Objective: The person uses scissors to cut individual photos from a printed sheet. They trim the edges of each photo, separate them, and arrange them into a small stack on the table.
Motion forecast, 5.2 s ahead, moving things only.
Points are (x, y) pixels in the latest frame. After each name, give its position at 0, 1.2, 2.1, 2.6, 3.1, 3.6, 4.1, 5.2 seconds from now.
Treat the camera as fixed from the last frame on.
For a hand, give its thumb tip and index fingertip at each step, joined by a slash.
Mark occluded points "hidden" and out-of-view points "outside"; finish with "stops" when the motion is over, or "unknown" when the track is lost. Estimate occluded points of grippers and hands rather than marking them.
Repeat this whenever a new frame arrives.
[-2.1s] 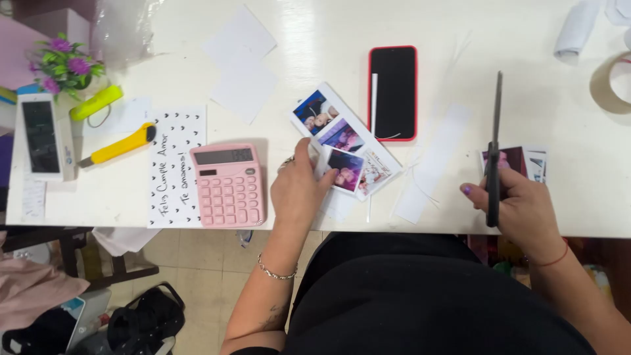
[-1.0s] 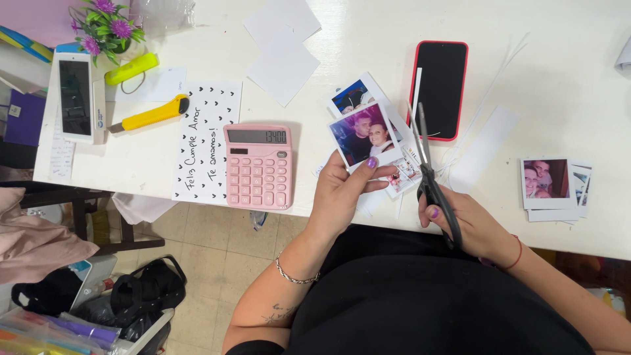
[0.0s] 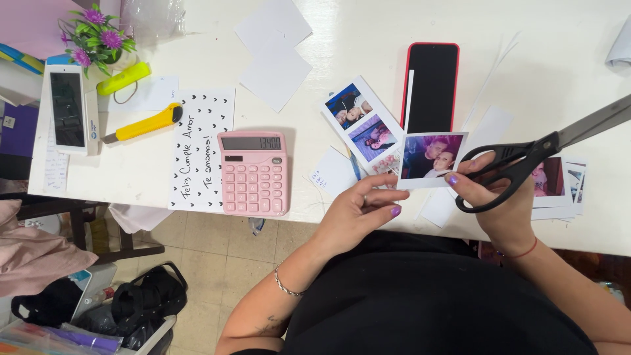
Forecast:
black-handled scissors: (547, 145) outside (491, 140) (489, 140) (512, 135) (562, 135) (498, 132) (546, 126)
magenta couple selfie photo: (431, 160) (560, 178) stops
printed photo strip: (372, 135) (372, 135) (372, 135) (372, 135) (372, 135) (372, 135) (372, 135) (427, 109)
thin white paper sliver: (321, 199) (321, 199) (337, 222) (345, 235) (407, 200) (476, 160) (446, 172) hidden
left hand: (396, 210)/(398, 182) (482, 212)/(496, 204) (313, 223)/(328, 208) (315, 227)/(324, 226) (329, 217)/(327, 211) (463, 161)/(467, 144) (365, 157)/(372, 140) (404, 156)/(408, 141)
right hand: (451, 177)/(470, 173) (585, 190)/(610, 199) (456, 178)/(470, 180) (452, 180)/(466, 181) (464, 175)/(480, 177) (500, 175)/(507, 182) (460, 174)/(466, 167) (467, 165)/(483, 164)

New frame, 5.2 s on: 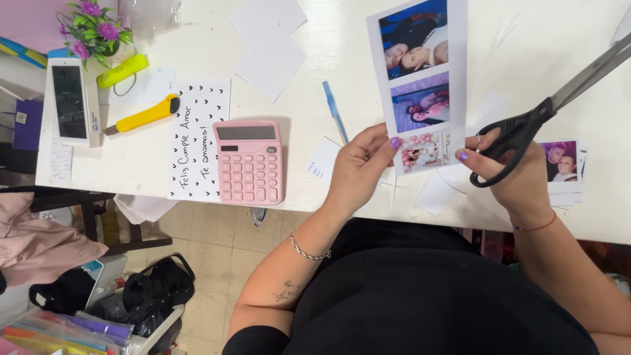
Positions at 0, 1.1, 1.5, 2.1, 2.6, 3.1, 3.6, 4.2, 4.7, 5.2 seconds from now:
black-handled scissors: (543, 110) (522, 102) (519, 107) (506, 108) (496, 131) (491, 133) (542, 96) (442, 179) (422, 176) (422, 173)
printed photo strip: (419, 94) (385, 98) (382, 103) (382, 104) (383, 100) (379, 115) (412, 195) (339, 101) (330, 98) (333, 96)
left hand: (396, 143)/(401, 128) (366, 152)/(371, 137) (364, 156)/(368, 141) (362, 159)/(364, 143) (363, 156)/(363, 139) (351, 148)/(326, 112) (371, 197)/(376, 192) (331, 147)/(331, 136) (328, 146)/(328, 136) (332, 145)/(333, 135)
right hand: (462, 153)/(478, 151) (482, 142)/(477, 129) (472, 150)/(465, 135) (456, 160)/(457, 150) (443, 174)/(445, 165) (448, 168)/(452, 157) (495, 147)/(494, 135) (439, 210)/(438, 218) (416, 207)/(421, 211) (415, 202)/(423, 209)

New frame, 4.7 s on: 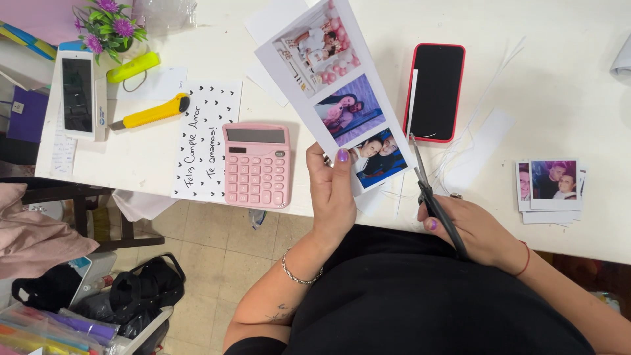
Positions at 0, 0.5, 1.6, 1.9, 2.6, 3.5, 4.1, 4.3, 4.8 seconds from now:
black-handled scissors: (425, 187) (425, 185) (426, 188) (428, 189) (432, 191) (439, 197) (443, 200) (443, 202) (443, 210)
printed photo strip: (342, 106) (345, 104) (346, 107) (348, 106) (359, 110) (366, 128) (379, 153) stops
left hand: (338, 153)/(338, 144) (342, 152)/(343, 143) (343, 156)/(344, 145) (345, 157)/(345, 140) (352, 161)/(354, 141) (363, 161)/(355, 145) (377, 165)/(384, 151) (377, 164)/(383, 152) (385, 163)/(388, 157)
right hand: (419, 217)/(422, 221) (418, 212)/(425, 220) (420, 216)/(433, 226) (426, 214)/(437, 227) (426, 216)/(437, 234) (429, 212)/(447, 230) (431, 221)/(425, 212) (426, 210)/(442, 229) (426, 219)/(442, 236)

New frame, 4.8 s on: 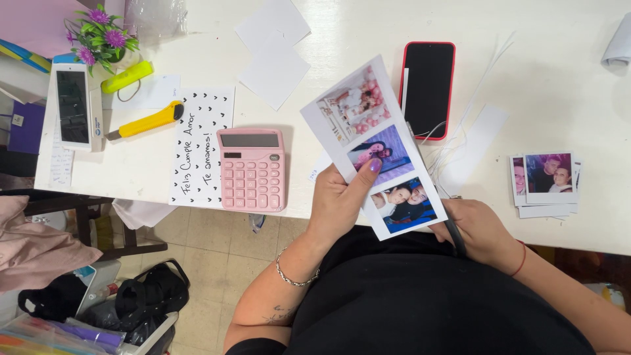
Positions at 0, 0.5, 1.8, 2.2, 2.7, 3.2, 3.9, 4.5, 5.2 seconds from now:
black-handled scissors: (443, 207) (441, 194) (443, 191) (449, 175) (451, 172) (454, 172) (478, 178) (460, 208) (448, 202)
printed photo strip: (377, 156) (387, 165) (399, 180) (413, 188) (418, 188) (419, 188) (406, 169) (386, 162) (396, 169)
left hand: (381, 163)/(384, 157) (392, 166)/(392, 167) (392, 152)/(387, 178) (413, 160)/(407, 183) (417, 161)/(414, 181) (418, 163)/(416, 181) (405, 167)/(391, 137) (365, 152)/(365, 130) (381, 156)/(380, 135)
right hand: (426, 216)/(442, 233) (434, 212)/(426, 208) (435, 204)/(431, 209) (439, 193)/(432, 197) (443, 193)/(438, 203) (444, 194)/(440, 204) (434, 207)/(440, 215) (461, 238)/(476, 247) (454, 239)/(468, 240)

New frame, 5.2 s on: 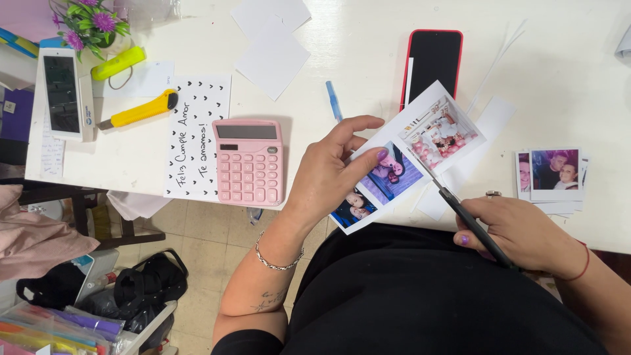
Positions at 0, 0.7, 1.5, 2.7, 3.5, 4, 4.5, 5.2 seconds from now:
black-handled scissors: (449, 197) (448, 198) (447, 200) (456, 204) (474, 195) (563, 137) outside outside
printed photo strip: (397, 165) (400, 165) (404, 175) (413, 182) (385, 171) (421, 180) (434, 187) (436, 199)
pink balloon party photo: hidden hidden hidden hidden (439, 110) (457, 106) (557, 110) (553, 182)
left hand: (382, 151)/(381, 128) (383, 152)/(385, 131) (389, 161)/(393, 134) (392, 160)/(431, 146) (384, 134)/(410, 109) (408, 139)/(421, 105) (421, 147)/(426, 128) (427, 150)/(428, 127)
right hand: (455, 235)/(468, 236) (455, 235)/(471, 236) (455, 233)/(478, 239) (460, 232)/(478, 241) (476, 223)/(489, 239) (484, 154)/(481, 153) (598, 141)/(612, 134) (588, 158)/(589, 147)

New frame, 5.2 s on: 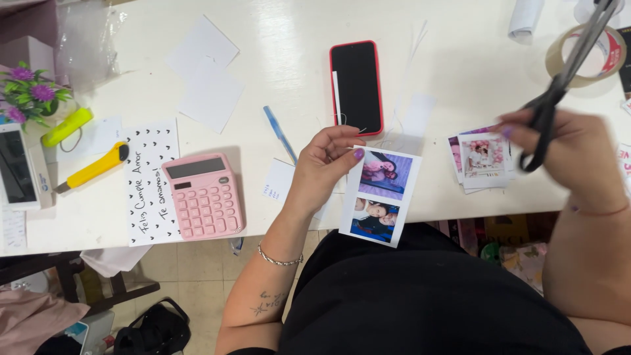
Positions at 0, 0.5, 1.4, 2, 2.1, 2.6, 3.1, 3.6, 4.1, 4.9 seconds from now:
black-handled scissors: (556, 91) (470, 119) (402, 188) (405, 193) (405, 193) (404, 199) (407, 195) (411, 197) (482, 136) (581, 95)
printed photo strip: (380, 196) (378, 185) (346, 152) (349, 162) (349, 163) (359, 181) (357, 173) (348, 208) (378, 151) (492, 144)
purple portrait photo: hidden hidden hidden hidden hidden hidden hidden (377, 155) (343, 103) (394, 130)
left hand: (360, 153)/(358, 132) (365, 180)/(356, 140) (318, 170)/(319, 152) (323, 177)/(323, 156) (321, 178)/(323, 157) (333, 189)/(328, 151) (338, 190)/(321, 135) (335, 190)/(354, 162) (345, 163)/(327, 133) (375, 164)/(361, 135)
right hand: (505, 131)/(505, 122) (419, 154)/(422, 151) (411, 220)/(423, 219) (415, 225)/(437, 225) (414, 225)/(444, 223) (410, 226)/(428, 224) (409, 218)/(438, 220) (421, 223)/(446, 224) (424, 165)/(429, 165) (528, 129)/(538, 127)

